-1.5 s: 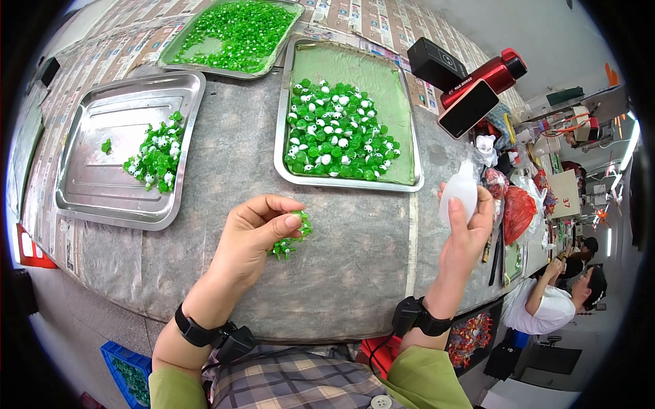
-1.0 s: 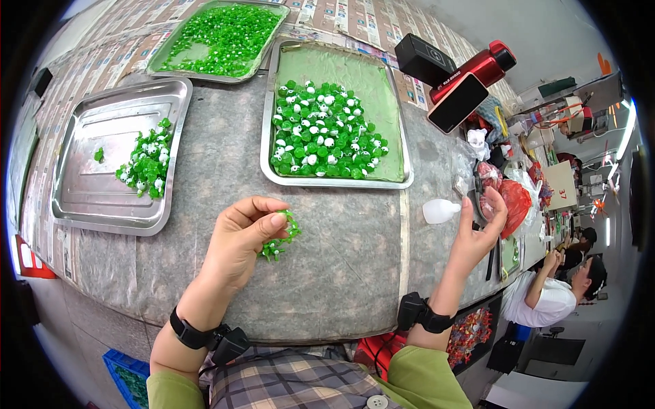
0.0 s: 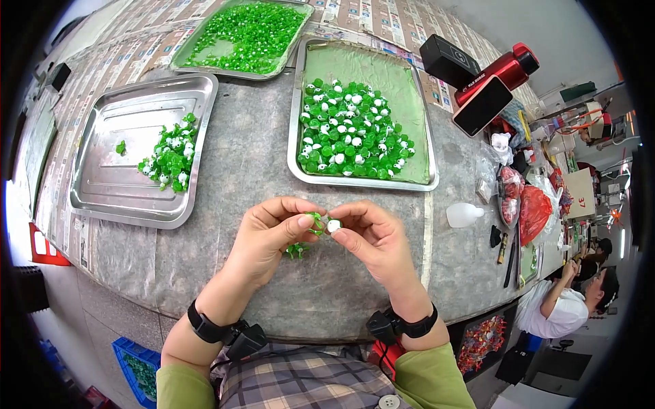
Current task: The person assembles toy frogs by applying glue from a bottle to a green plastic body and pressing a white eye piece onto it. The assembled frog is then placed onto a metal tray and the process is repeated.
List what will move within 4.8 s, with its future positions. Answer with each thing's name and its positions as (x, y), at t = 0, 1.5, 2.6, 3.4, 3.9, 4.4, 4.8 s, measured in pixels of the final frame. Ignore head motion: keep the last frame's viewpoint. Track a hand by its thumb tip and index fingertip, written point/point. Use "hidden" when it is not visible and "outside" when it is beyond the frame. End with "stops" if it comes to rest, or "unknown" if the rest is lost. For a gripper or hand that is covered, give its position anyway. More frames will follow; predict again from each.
green plastic frog body: (316, 220) (326, 230) (236, 143) (236, 143) (234, 132) (148, 124) (148, 124)
green and white frog eye piece: (334, 225) (335, 232) (229, 143) (229, 143) (234, 133) (148, 124) (148, 124)
green plastic frog body: hidden hidden hidden (293, 215) (283, 272) (278, 269) (300, 230)
left hand: (307, 217)/(314, 208) (324, 241)/(320, 231) (280, 196)/(277, 179) (282, 213)/(293, 212) (267, 262)/(286, 260) (268, 263)/(282, 259) (293, 223)/(295, 220)
right hand: (339, 236)/(334, 217) (342, 234)/(331, 220) (338, 224)/(341, 220) (314, 189)/(309, 172) (229, 147)/(223, 132) (312, 124)/(296, 101) (498, 222)/(507, 214)

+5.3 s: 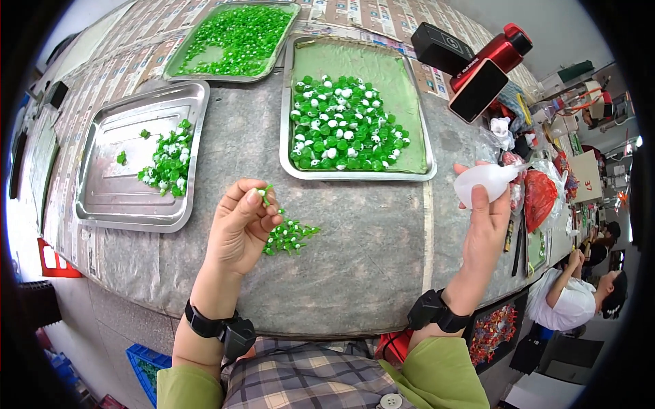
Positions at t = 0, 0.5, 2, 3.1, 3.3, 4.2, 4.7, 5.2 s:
white plastic glue bottle: (484, 183) (416, 219) (405, 230) (471, 178) (468, 199) stops
green plastic frog body: (264, 194) (307, 223) (311, 220) (297, 216) (298, 216) (300, 219) (307, 218) (311, 217)
green and white frog eye piece: hidden hidden hidden hidden hidden (379, 168) (325, 219) (322, 217)
left hand: (252, 191)/(260, 186) (294, 221)/(297, 216) (300, 220)/(304, 218) (291, 217)/(291, 208) unknown
right hand: (481, 185)/(481, 166) (414, 243)/(435, 195) (389, 253)/(418, 210) (464, 180)/(473, 168) (462, 198)/(472, 186) (376, 174)/(378, 160) (327, 229)/(326, 210) (331, 228)/(326, 208)

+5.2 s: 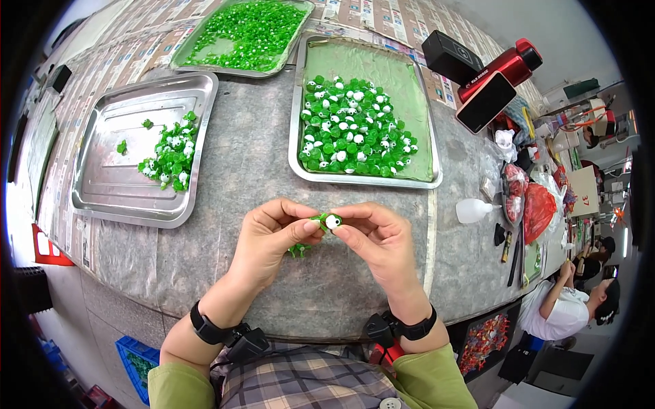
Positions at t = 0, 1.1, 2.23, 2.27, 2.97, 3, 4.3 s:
white plastic glue bottle: (473, 211) (473, 211) (473, 211) (473, 211) (473, 211) (473, 211) (475, 224)
green plastic frog body: hidden hidden (303, 225) (298, 221) (288, 211) (288, 209) (318, 222)
left hand: (309, 220)/(312, 214) (316, 234)/(311, 228) (302, 221)/(301, 221) (299, 217)/(297, 218) (286, 207)/(286, 204) (284, 206)/(285, 203) (305, 219)/(310, 213)
right hand: (341, 232)/(337, 212) (335, 229)/(324, 215) (415, 200)/(420, 190) (452, 201)/(453, 194) (530, 226)/(525, 212) (528, 223)/(525, 211) (475, 249)/(480, 205)

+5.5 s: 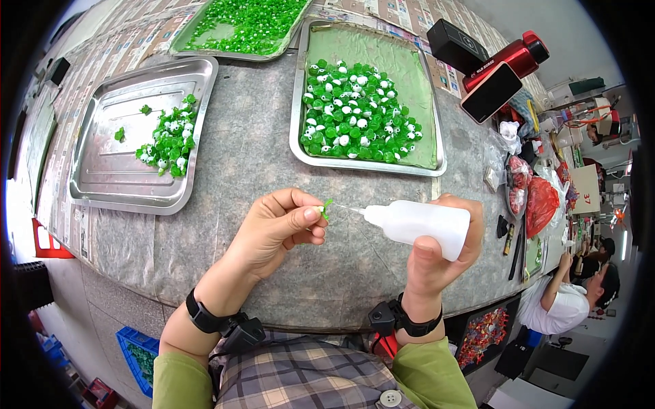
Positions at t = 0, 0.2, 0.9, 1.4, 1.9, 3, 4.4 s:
white plastic glue bottle: (422, 226) (429, 228) (452, 220) (471, 200) stops
green plastic frog body: (324, 210) (323, 209) (320, 207) (315, 205) (313, 204) (325, 209) (195, 136)
green and white frog eye piece: hidden hidden hidden hidden (420, 137) (344, 210) (195, 136)
left hand: (312, 208)/(317, 208) (312, 209)/(317, 207) (313, 207)/(314, 196) (307, 204)/(309, 195) (305, 204)/(306, 196) (313, 208)/(316, 201) (213, 154)/(198, 142)
right hand: (403, 247)/(441, 206) (410, 250)/(444, 209) (459, 228)/(471, 201) (471, 199)/(485, 186) (423, 143)/(425, 135) (348, 220)/(345, 201) (332, 219)/(331, 203)

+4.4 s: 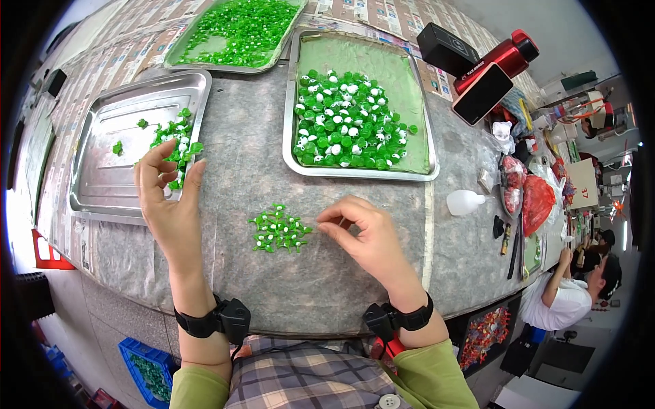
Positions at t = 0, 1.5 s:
left hand: (212, 166)/(198, 156) (313, 237)/(316, 216)
right hand: (329, 227)/(328, 212) (373, 201)/(374, 192)

